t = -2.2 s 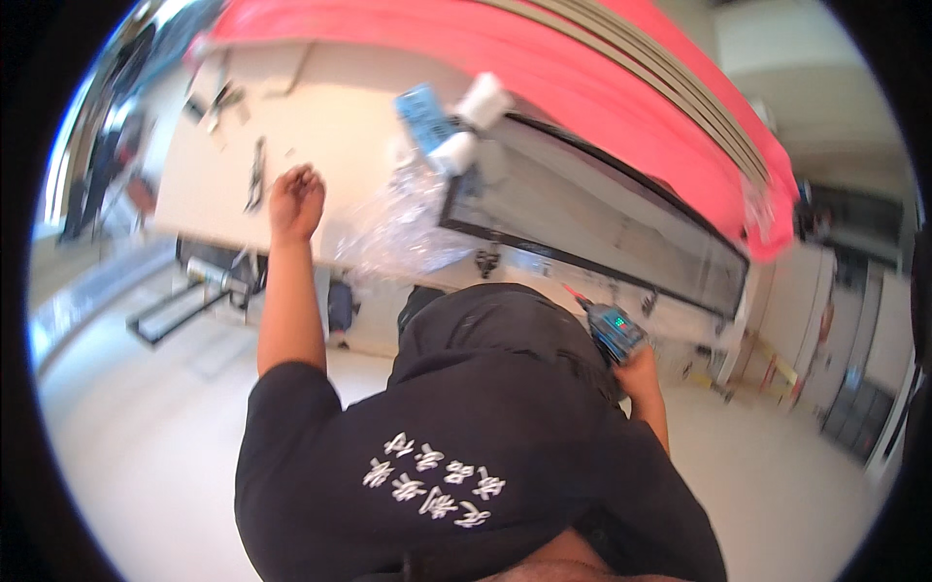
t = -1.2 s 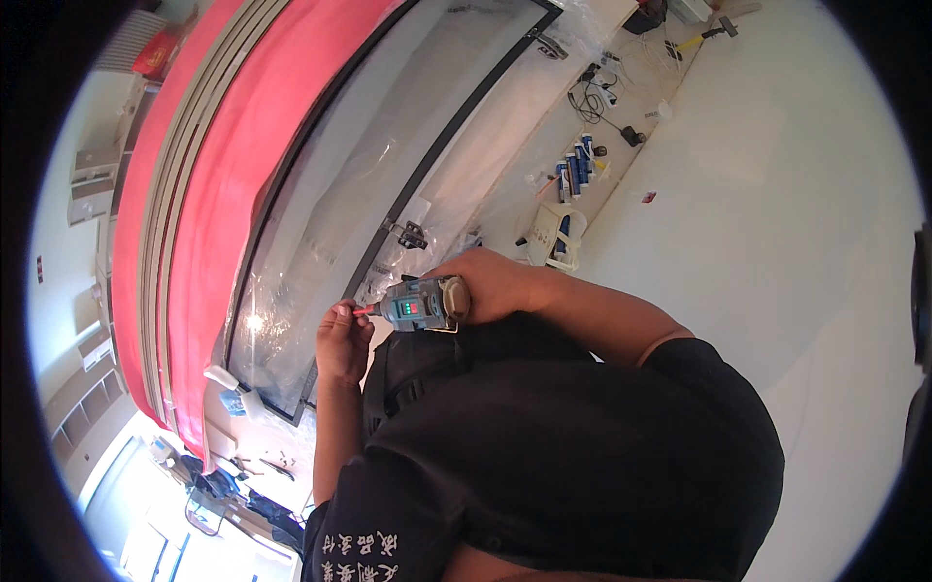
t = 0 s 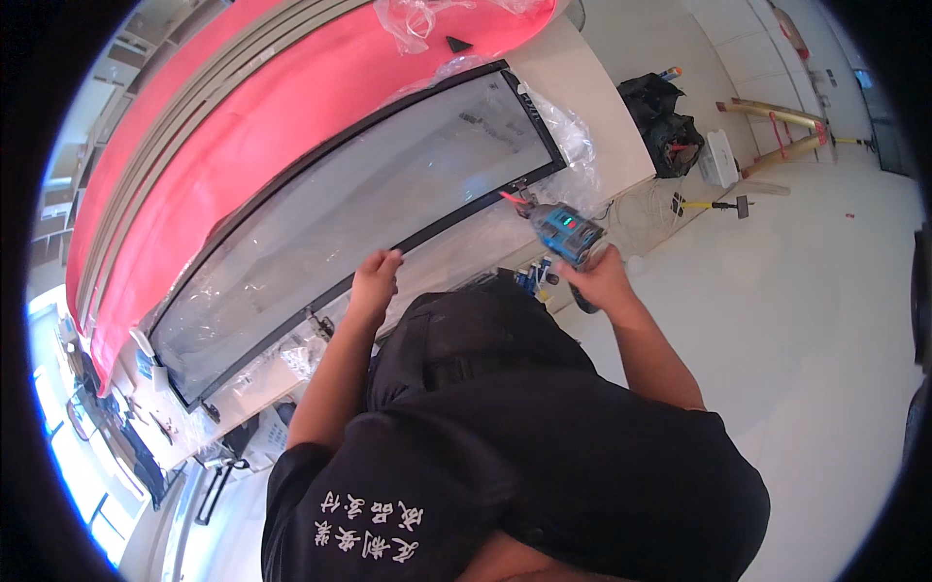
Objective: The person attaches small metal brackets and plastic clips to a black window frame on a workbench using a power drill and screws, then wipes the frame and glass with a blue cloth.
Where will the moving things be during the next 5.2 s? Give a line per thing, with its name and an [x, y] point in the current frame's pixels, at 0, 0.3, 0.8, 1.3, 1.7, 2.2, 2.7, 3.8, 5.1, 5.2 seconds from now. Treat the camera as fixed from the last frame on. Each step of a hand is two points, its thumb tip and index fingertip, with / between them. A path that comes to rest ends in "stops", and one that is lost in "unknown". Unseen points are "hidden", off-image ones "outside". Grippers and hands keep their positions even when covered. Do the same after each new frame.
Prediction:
blue cordless drill: [566, 233] [595, 210] [581, 196] [565, 180] [564, 181] [586, 199] [571, 213] [583, 208] [573, 193] [573, 192]
left hand: [397, 254]/[400, 264] [484, 208]/[489, 189] [504, 200]/[519, 182] [508, 194]/[522, 182] [509, 193]/[521, 183] [473, 207]/[479, 197] [477, 209]/[483, 202] [494, 185]/[504, 177] [534, 222]/[511, 184] [534, 222]/[511, 184]
right hand: [557, 268]/[564, 250] [593, 238]/[594, 227] [586, 223]/[586, 209] [580, 201]/[579, 188] [582, 200]/[579, 187] [593, 231]/[587, 206] [579, 246]/[572, 221] [580, 240]/[577, 214] [582, 221]/[582, 205] [580, 219]/[580, 205]

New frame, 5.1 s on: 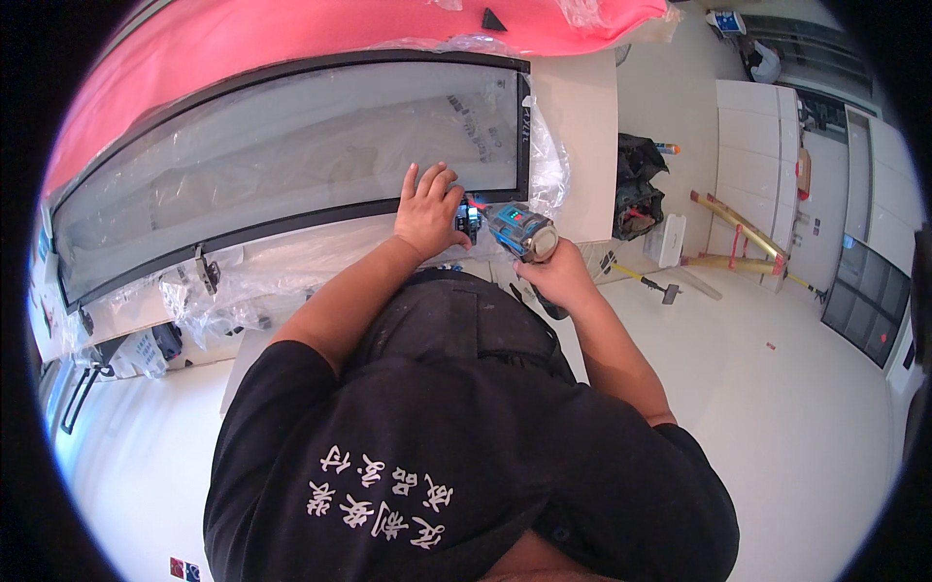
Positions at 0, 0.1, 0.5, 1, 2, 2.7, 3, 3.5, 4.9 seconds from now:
blue cordless drill: [521, 233] [521, 232] [506, 216] [509, 209] [506, 251] [422, 279] [378, 300] [401, 324] [562, 131]
left hand: [465, 242]/[460, 192] [466, 242]/[460, 192] [466, 243]/[461, 192] [465, 242]/[461, 191] [415, 241]/[442, 198] [268, 268]/[273, 223] [246, 294]/[239, 252] [240, 292]/[235, 259] [263, 339]/[254, 325]
right hand: [518, 267]/[524, 248] [516, 264]/[523, 248] [514, 246]/[519, 226] [516, 242]/[519, 227] [509, 287]/[513, 264] [417, 312]/[420, 286] [379, 333]/[380, 307] [386, 356]/[397, 325] [557, 154]/[578, 135]

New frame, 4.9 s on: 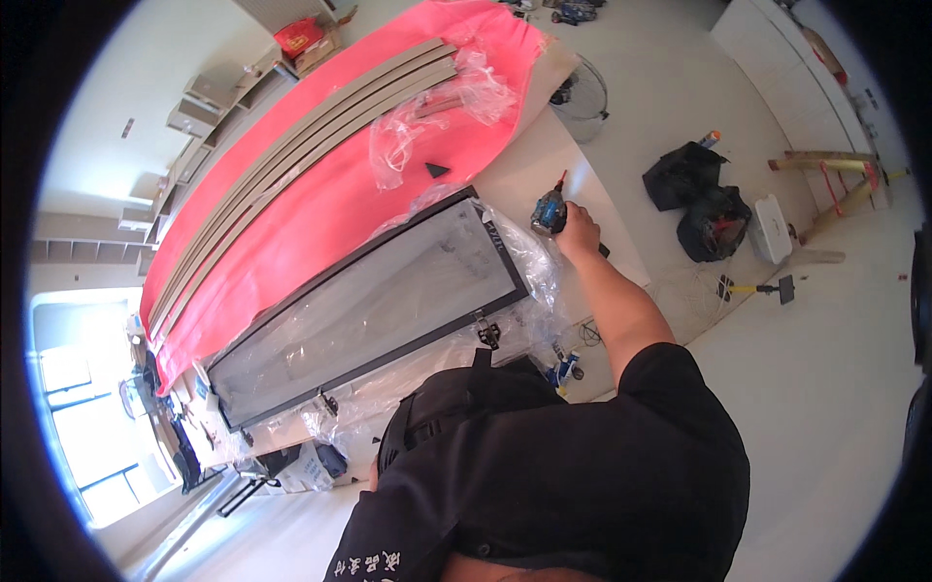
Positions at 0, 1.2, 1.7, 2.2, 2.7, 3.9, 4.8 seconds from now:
black-framed glass panel: [371, 308] [348, 311] [309, 336] stops
left hand: [386, 447]/[380, 438] [344, 421]/[343, 418] [320, 466]/[323, 466] [323, 485]/[327, 486] [296, 480]/[300, 480] [216, 449]/[214, 450] [254, 455]/[262, 452]
right hand: [560, 233]/[568, 205] [524, 251]/[534, 228] [405, 313]/[400, 297] [303, 348]/[299, 334] [245, 388]/[241, 379] [222, 419]/[216, 409] [233, 444]/[224, 435]

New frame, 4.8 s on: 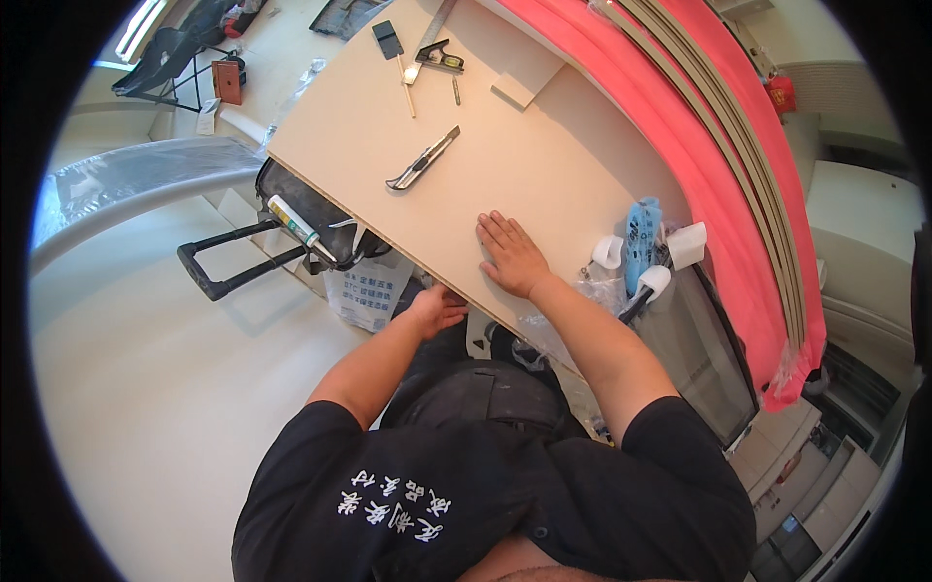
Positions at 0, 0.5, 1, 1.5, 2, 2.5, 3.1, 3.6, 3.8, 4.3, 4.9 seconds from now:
black-framed glass panel: [699, 356] [699, 356] [699, 356] [699, 356] [699, 356] [693, 360] [707, 370] stops
white foam corner protector: [654, 281] [654, 281] [654, 281] [654, 281] [654, 281] [654, 281] [634, 253] [637, 265] [636, 263] [616, 257] [617, 262]
clear plastic wrap: [582, 313] [582, 313] [582, 313] [582, 313] [582, 313] [582, 313] [575, 315] [574, 326] stops
left hand: [449, 282]/[462, 293] [454, 280]/[474, 293] [428, 292]/[427, 305] [559, 310]/[561, 316] [606, 275]/[576, 273] [605, 284]/[575, 276] [612, 243]/[593, 249] [615, 281]/[598, 282] [612, 273]/[593, 274] [600, 267]/[591, 272] [600, 276]/[587, 281]
right hand: [484, 264]/[480, 226] [459, 327]/[446, 295] [567, 322]/[566, 305] [627, 394]/[630, 385] [673, 406]/[672, 406] [666, 393]/[661, 391] [652, 395]/[655, 388] [604, 348]/[612, 334] [604, 328]/[606, 320] [609, 344]/[609, 338] [611, 318]/[609, 312]

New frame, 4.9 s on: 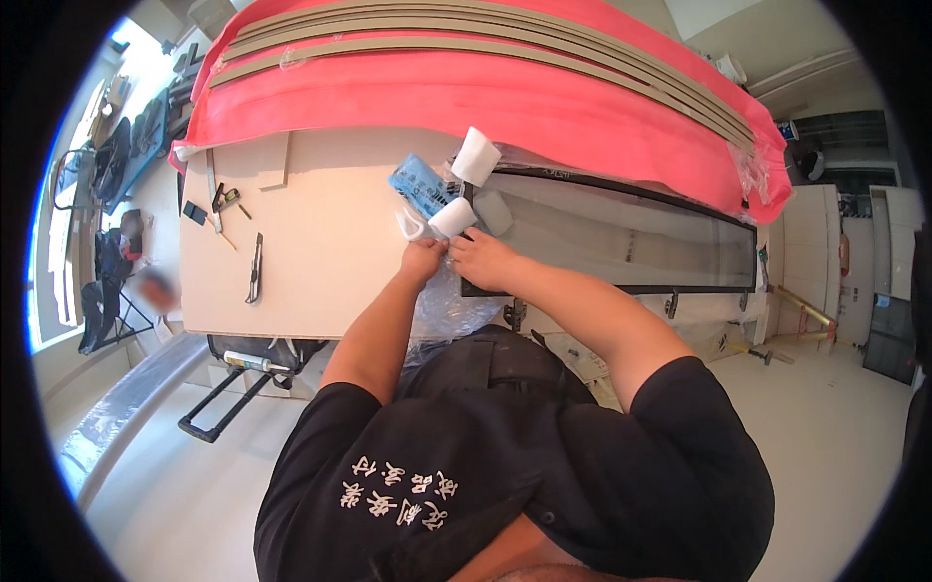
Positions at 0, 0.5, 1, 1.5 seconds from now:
black-framed glass panel: [619, 236] [617, 239] [629, 265] [638, 272]
white foam corner protector: [451, 218] [451, 226] [453, 232] [506, 226]
clear plastic wrap: [449, 303] [450, 301] [429, 300] [439, 301]
left hand: [446, 241]/[443, 253] [445, 240]/[442, 239] [449, 250]/[439, 248] [506, 205]/[490, 192]
right hand: [466, 270]/[464, 266] [476, 281]/[476, 279] [487, 315]/[487, 314] [481, 316]/[483, 315]

